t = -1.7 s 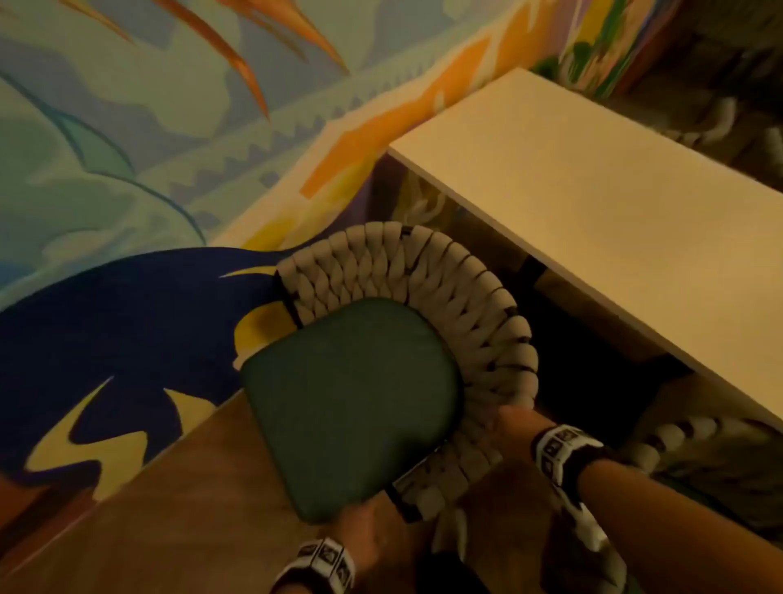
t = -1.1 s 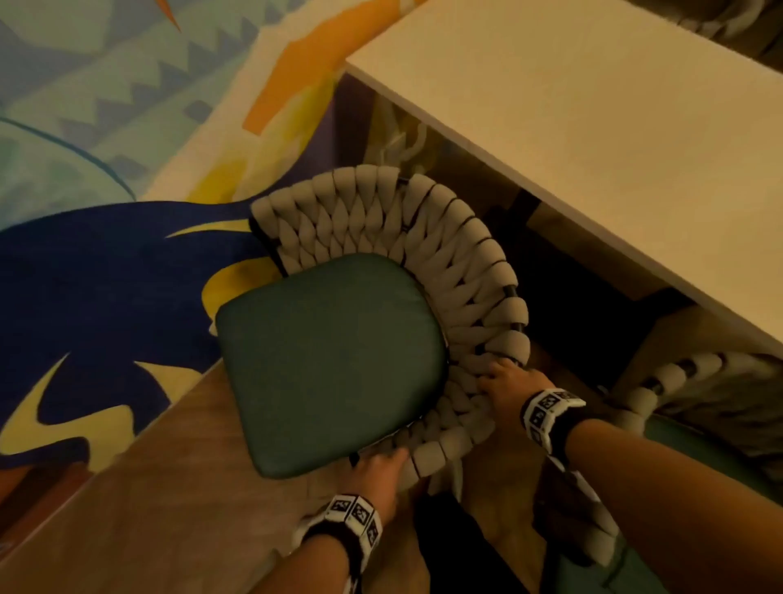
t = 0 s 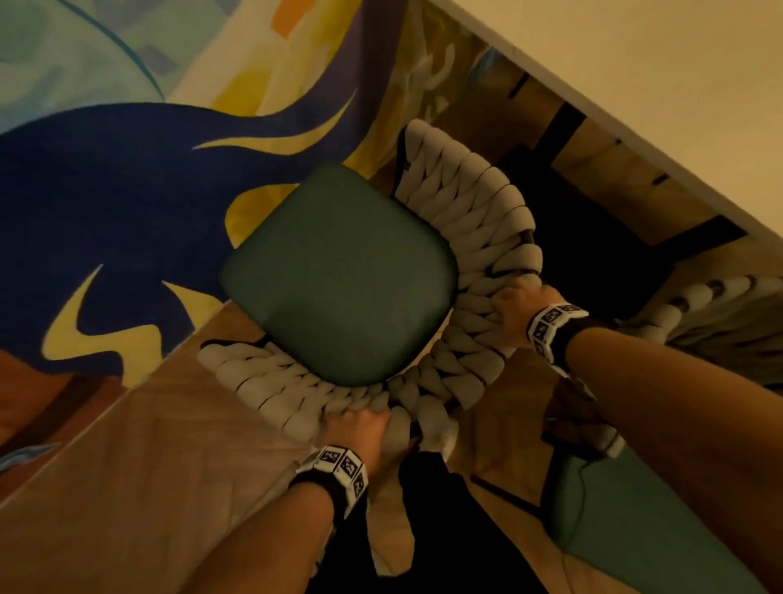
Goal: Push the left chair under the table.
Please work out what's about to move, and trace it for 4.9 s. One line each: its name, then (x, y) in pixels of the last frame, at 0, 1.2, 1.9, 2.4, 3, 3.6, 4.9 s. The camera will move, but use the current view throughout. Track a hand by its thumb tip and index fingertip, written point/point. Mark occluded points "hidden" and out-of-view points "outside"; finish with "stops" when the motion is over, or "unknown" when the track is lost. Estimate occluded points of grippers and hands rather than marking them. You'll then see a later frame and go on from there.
woven chair with green seat: (373, 294) (378, 279) (412, 227) (416, 222) (405, 184) stops
woven chair with green seat: (648, 478) (648, 478) (648, 478) (648, 478) (648, 478) outside outside
left hand: (379, 440)/(383, 423) (228, 309)/(246, 303) (270, 199)/(281, 195) (275, 228)/(308, 210) (533, 345)/(527, 342) (627, 360)/(655, 353) (624, 484)/(638, 470)
right hand: (494, 328)/(491, 303) (335, 401)/(375, 377) (360, 298)/(392, 295) (366, 298)/(385, 297) (530, 451)/(533, 458) (610, 423)/(631, 422) outside

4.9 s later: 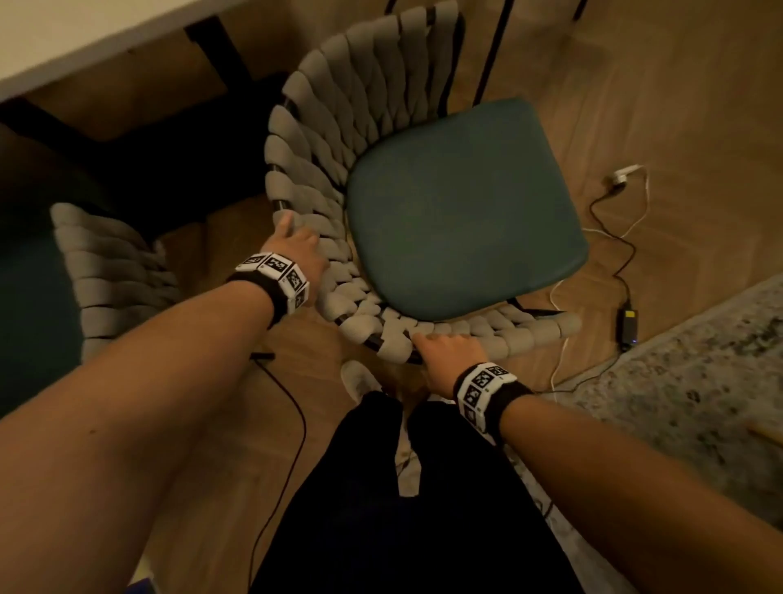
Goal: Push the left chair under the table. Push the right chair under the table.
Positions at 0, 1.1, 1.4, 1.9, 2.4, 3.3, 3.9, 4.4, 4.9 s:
woven chair with green seat: (428, 214) (409, 218) (391, 230) (344, 232) (329, 223) (315, 236) (271, 218) stops
left hand: (309, 294)/(319, 267) (302, 333)/(314, 302) (353, 374)/(327, 341) (339, 370)/(308, 353) (301, 355)/(272, 340) (274, 372)/(249, 352) (320, 318)/(325, 314) (462, 199)/(457, 207) (485, 43)/(477, 61)
right hand: (420, 364)/(418, 346) (481, 359)/(481, 328) (504, 349)/(496, 317) (475, 301)/(466, 264) (441, 290)/(432, 254) (421, 308)/(416, 271) (481, 299)/(477, 290) (684, 262)/(679, 267) (687, 108)/(678, 113)

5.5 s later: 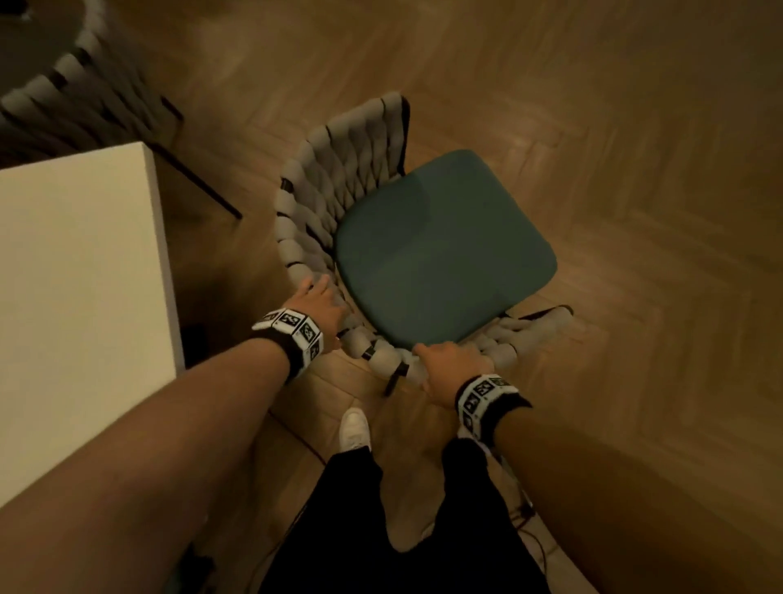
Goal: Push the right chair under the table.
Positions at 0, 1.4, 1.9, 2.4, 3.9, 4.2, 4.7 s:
woven chair with green seat: (416, 251) (484, 251) (471, 229) (419, 196) (362, 291) (340, 296) (338, 296)
left hand: (340, 340)/(347, 307) (509, 336)/(500, 321) (441, 288)/(410, 277) (458, 278)/(433, 273) (487, 295)/(468, 315) (458, 296)/(438, 318) (458, 300)/(441, 317)
right hand: (422, 379)/(420, 359) (604, 328)/(592, 307) (583, 305)/(568, 293) (550, 169)/(531, 171) (441, 184)/(406, 187) (407, 187)/(373, 188) (408, 188)/(372, 188)

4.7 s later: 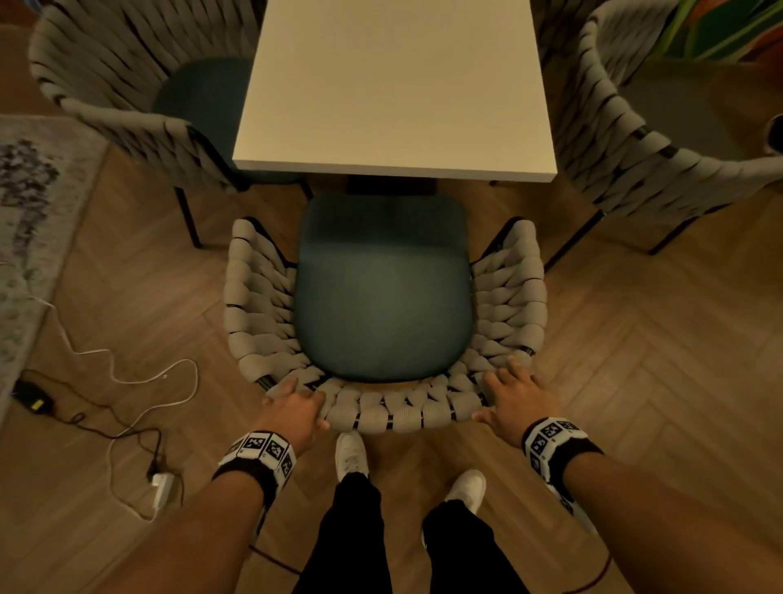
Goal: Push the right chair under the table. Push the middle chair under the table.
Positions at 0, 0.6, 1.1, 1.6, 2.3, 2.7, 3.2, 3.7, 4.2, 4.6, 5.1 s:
woven chair with green seat: (384, 312) (387, 314) (574, 191) stops
woven chair with gray seat: (679, 122) (679, 122) (679, 122) (679, 122) (679, 122) (684, 105) (705, 114) (759, 137) (734, 131) (710, 117) (696, 107)
left hand: (327, 420)/(321, 400) (327, 423)/(321, 402) (348, 401)/(336, 386) (567, 374)/(557, 374) (666, 201)/(653, 189) (668, 147)/(654, 128) (729, 174)/(688, 169) outside (720, 152)/(683, 162) (748, 158)/(714, 174) outside/(758, 167)
right hand: (469, 409)/(483, 373) (470, 418)/(485, 379) (488, 418)/(491, 395) (674, 432)/(668, 441) (782, 271)/(771, 278) (745, 167)/(731, 159) outside/(774, 166) outside outside outside outside/(770, 77)

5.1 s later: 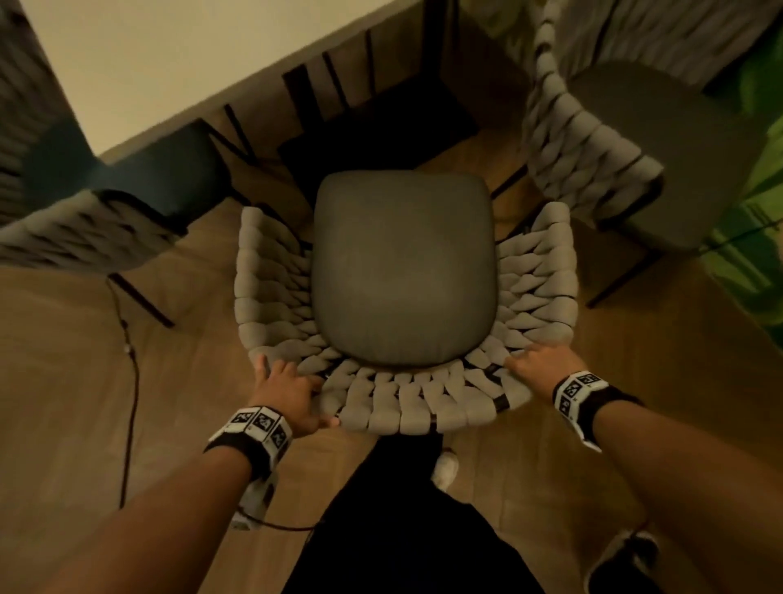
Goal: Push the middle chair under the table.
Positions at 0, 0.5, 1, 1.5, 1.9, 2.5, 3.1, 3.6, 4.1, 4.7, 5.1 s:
woven chair with gray seat: (406, 294) (393, 254) (398, 222) (400, 215) (392, 220) (430, 187) stops
woven chair with gray seat: (642, 129) (642, 129) (642, 129) (642, 129) (642, 129) (637, 126) (664, 198) (679, 222) (679, 256) (672, 276) (663, 242)
left hand: (340, 420)/(325, 386) (371, 373)/(342, 353) (426, 318)/(390, 320) (425, 309)/(391, 308) (421, 311)/(390, 305) (486, 242)/(467, 247) (599, 130)/(592, 119) (611, 171)/(619, 155) (687, 308)/(645, 279) (648, 262)/(635, 242) (681, 266)/(641, 246)
right hand: (521, 366)/(509, 356) (529, 361)/(510, 331) (535, 231)/(518, 230) (539, 220)/(521, 223) (561, 168)/(555, 152) (631, 174)/(644, 177) (721, 280)/(730, 272) (645, 265)/(663, 270) (780, 376)/(775, 356) (750, 386)/(751, 372) outside

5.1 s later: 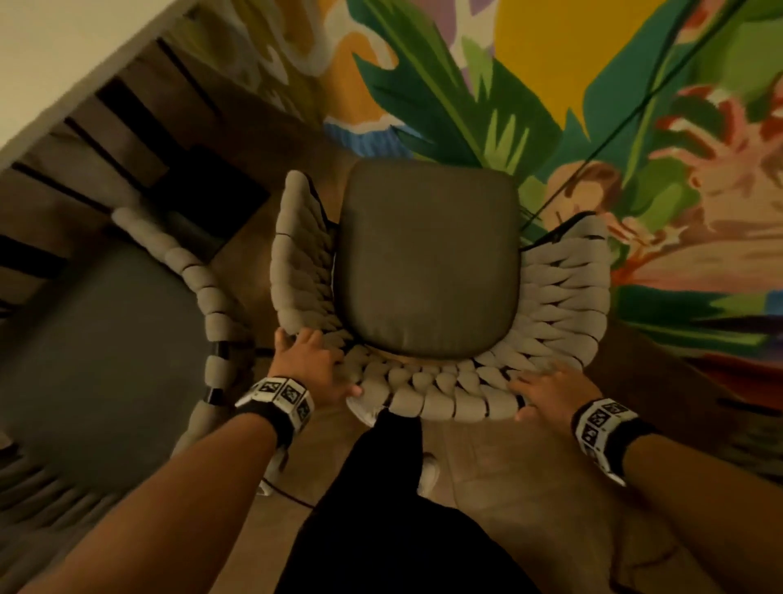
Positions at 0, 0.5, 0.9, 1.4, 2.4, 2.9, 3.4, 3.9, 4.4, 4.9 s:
woven chair with gray seat: (428, 288) (356, 213) (332, 171) (336, 124) (338, 93) (331, 115) (309, 76) (260, 67) stops
left hand: (363, 388)/(344, 358) (365, 340)/(341, 329) (358, 282)/(337, 281) (372, 232)/(347, 233) (316, 209)/(274, 233) (316, 230)/(316, 249) (288, 192)/(277, 219) (232, 170)/(224, 188) (234, 168)/(228, 184) (229, 182)/(229, 202)
right hand: (513, 408)/(503, 379) (500, 269)/(488, 263) (468, 187)/(456, 181) (462, 133)/(451, 123) (440, 78)/(448, 64) (429, 112)/(432, 120) (409, 64)/(408, 65) (359, 65)/(362, 66) (358, 54)/(366, 57) (354, 60)/(364, 65)

